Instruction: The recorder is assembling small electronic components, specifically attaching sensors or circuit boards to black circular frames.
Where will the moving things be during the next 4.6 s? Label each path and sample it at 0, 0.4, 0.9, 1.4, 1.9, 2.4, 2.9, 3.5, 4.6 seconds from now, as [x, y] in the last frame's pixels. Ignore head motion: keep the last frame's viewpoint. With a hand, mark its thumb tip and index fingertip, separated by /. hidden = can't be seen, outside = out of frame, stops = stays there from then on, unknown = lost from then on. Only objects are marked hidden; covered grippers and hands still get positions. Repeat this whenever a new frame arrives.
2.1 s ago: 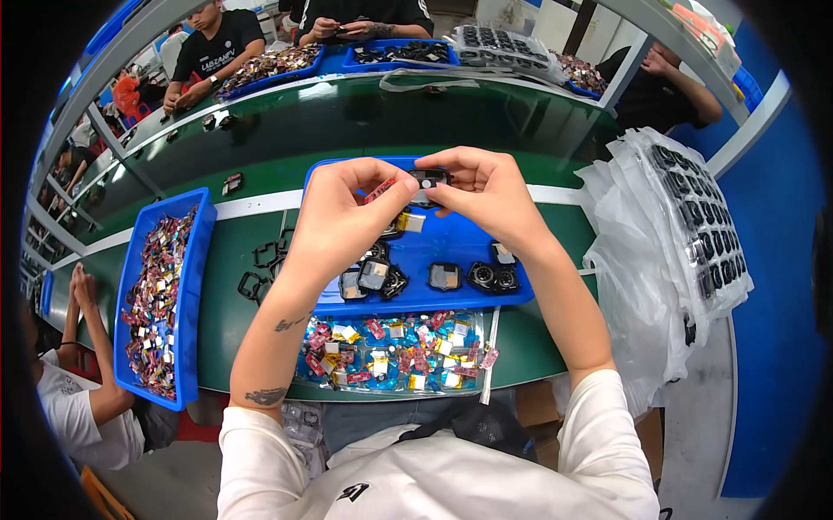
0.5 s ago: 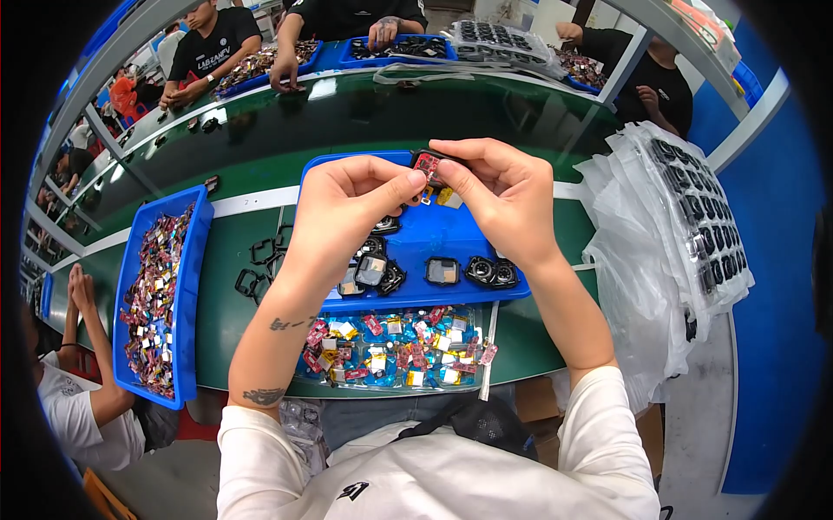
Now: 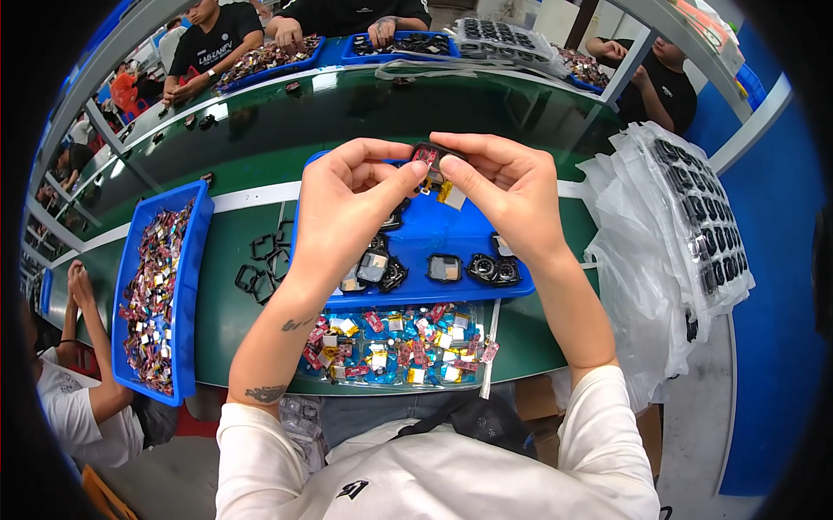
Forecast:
black plastic casing: [433, 161] [436, 163] [504, 124] [489, 132] [465, 146] stops
red circuit board with battery: [426, 159] [432, 159] [508, 130] hidden hidden hidden hidden hidden hidden
red circuit board with battery: hidden hidden hidden hidden hidden [413, 299] [423, 226] [415, 178] [389, 199]
left hand: [422, 164]/[411, 157] [425, 168]/[415, 164] [254, 103]/[275, 94] [243, 96]/[261, 84] [352, 142]/[353, 138] [388, 184]/[383, 180] [412, 221]/[404, 219] [402, 177]/[386, 177] [424, 210]/[421, 204]
right hand: [445, 164]/[435, 138] [451, 160]/[442, 133] [510, 118]/[507, 122] [485, 141]/[488, 147] [432, 319]/[433, 298] [426, 285]/[410, 273] [434, 218]/[434, 192] [452, 197]/[441, 172] [455, 168]/[448, 195]

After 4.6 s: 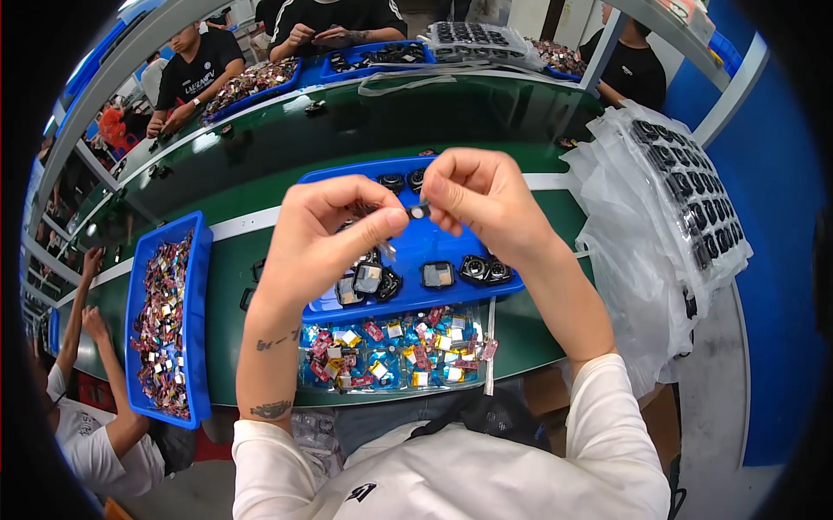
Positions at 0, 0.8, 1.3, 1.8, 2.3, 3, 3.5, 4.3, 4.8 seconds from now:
black plastic casing: [437, 274] [400, 210] [399, 215] [401, 201] [419, 178] [389, 164] [240, 186] [212, 197] [212, 197]
red circuit board with battery: [371, 214] [346, 208] [355, 210] [361, 209] [401, 179] [384, 159] hidden hidden hidden
red circuit board with battery: hidden hidden hidden hidden hidden hidden hidden [322, 340] [398, 250]
left hand: [405, 221]/[402, 216] [381, 201]/[376, 203] [385, 206]/[381, 206] [394, 195]/[388, 195] [393, 192]/[394, 195] [371, 160]/[370, 159] [231, 188]/[228, 197] [319, 345]/[316, 339] [381, 241]/[377, 233]
right hand: [428, 179]/[427, 205] [407, 206]/[400, 196] [406, 212]/[391, 191] [411, 191]/[401, 177] [423, 172]/[423, 154] [431, 160]/[427, 153] [449, 158]/[437, 147] [421, 186]/[415, 180] [402, 240]/[365, 222]

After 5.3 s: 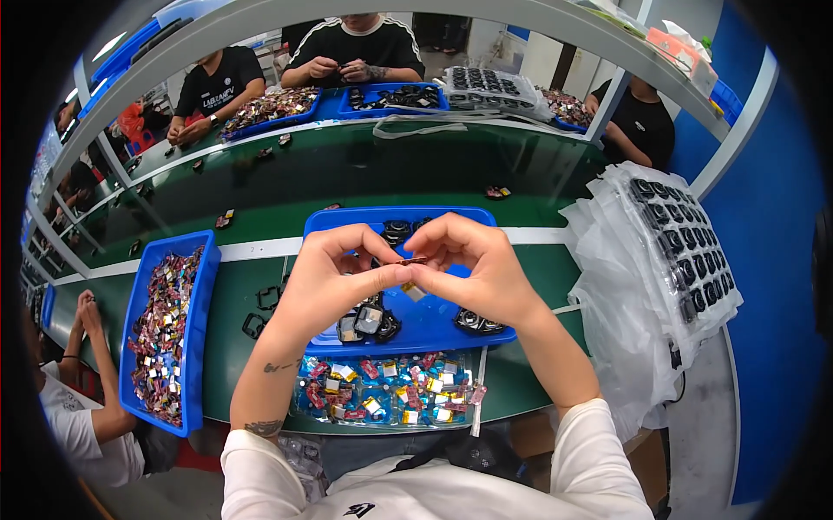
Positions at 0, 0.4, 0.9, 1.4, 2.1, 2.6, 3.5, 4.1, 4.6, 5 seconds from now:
red circuit board with battery: [406, 266] [391, 265] [390, 271] [366, 267] [366, 262] [368, 265] [368, 263] [382, 267] [368, 267] [367, 275]
left hand: [405, 272]/[395, 260] [398, 270]/[397, 258] [413, 278]/[409, 264] [404, 271]/[401, 264] [401, 257]/[399, 261] [404, 261]/[402, 261] [404, 255]/[400, 259] [408, 268]/[412, 271] [405, 257]/[401, 252] [401, 257]/[403, 248]
right hand: [416, 268]/[407, 249] [423, 275]/[416, 257] [426, 261]/[422, 245] [434, 262]/[427, 252] [431, 258]/[430, 260] [429, 264]/[430, 262] [428, 260]/[431, 256] [435, 252]/[435, 256] [436, 252]/[430, 262] [436, 243]/[428, 262]

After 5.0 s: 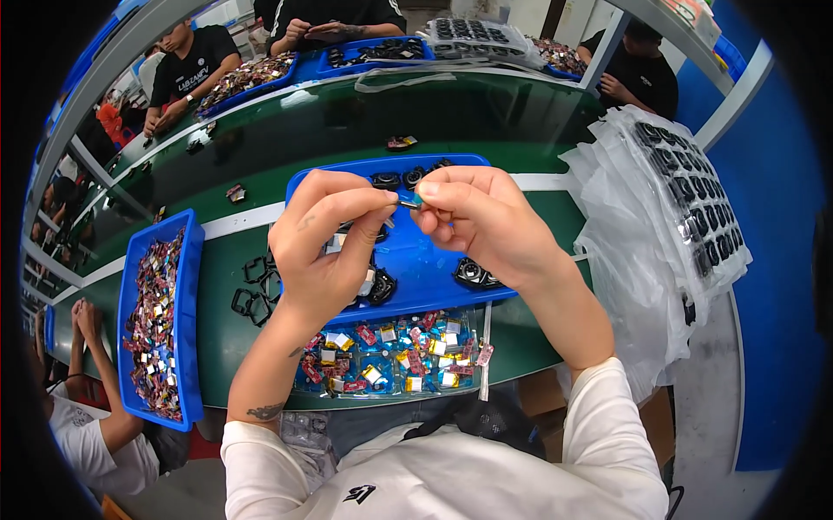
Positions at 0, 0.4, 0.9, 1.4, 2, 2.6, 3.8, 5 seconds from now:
red circuit board with battery: [349, 229] [382, 218] [331, 216] [341, 223] [342, 226] [387, 195] [508, 143] [470, 158]
black plastic casing: hidden [493, 250] [491, 248] [411, 185] [404, 210] [416, 196] [509, 141] [470, 158]
bunch of black casings: [424, 174] [424, 174] [424, 174] [424, 174] [424, 174] [424, 174] [424, 174] [422, 226]
left hand: [388, 204]/[389, 193] [374, 212]/[386, 202] [372, 198]/[366, 193] [392, 210]/[392, 208] [386, 210]/[385, 204] [383, 211]/[378, 201] [310, 166]/[312, 160] [334, 176]/[341, 159]
right hand: [428, 184]/[419, 207] [421, 193]/[435, 201] [495, 242]/[487, 231] [424, 189]/[416, 166] [411, 218]/[405, 189] [427, 183]/[433, 175] [507, 128]/[504, 131] [429, 240]/[419, 217]

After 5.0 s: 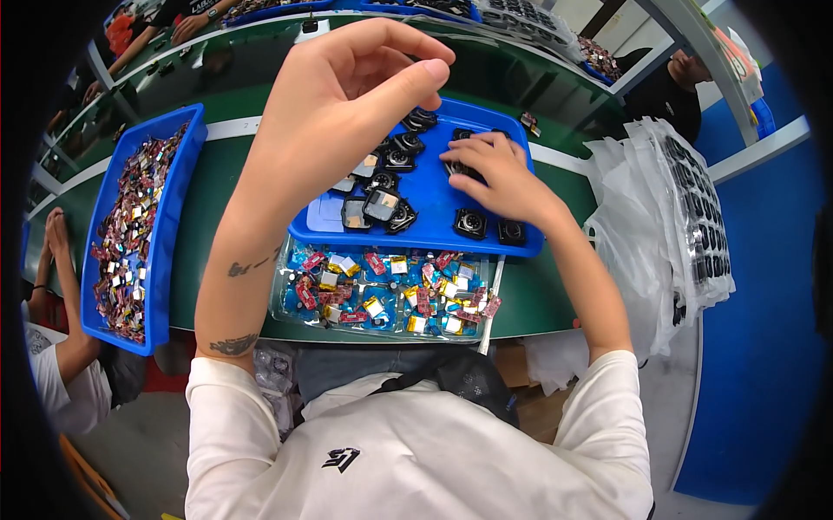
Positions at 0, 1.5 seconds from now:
bunch of black casings: [469, 161] [497, 183]
left hand: [443, 69]/[443, 61] [451, 130]/[440, 116]
right hand: [456, 182]/[450, 158] [482, 124]/[478, 109]

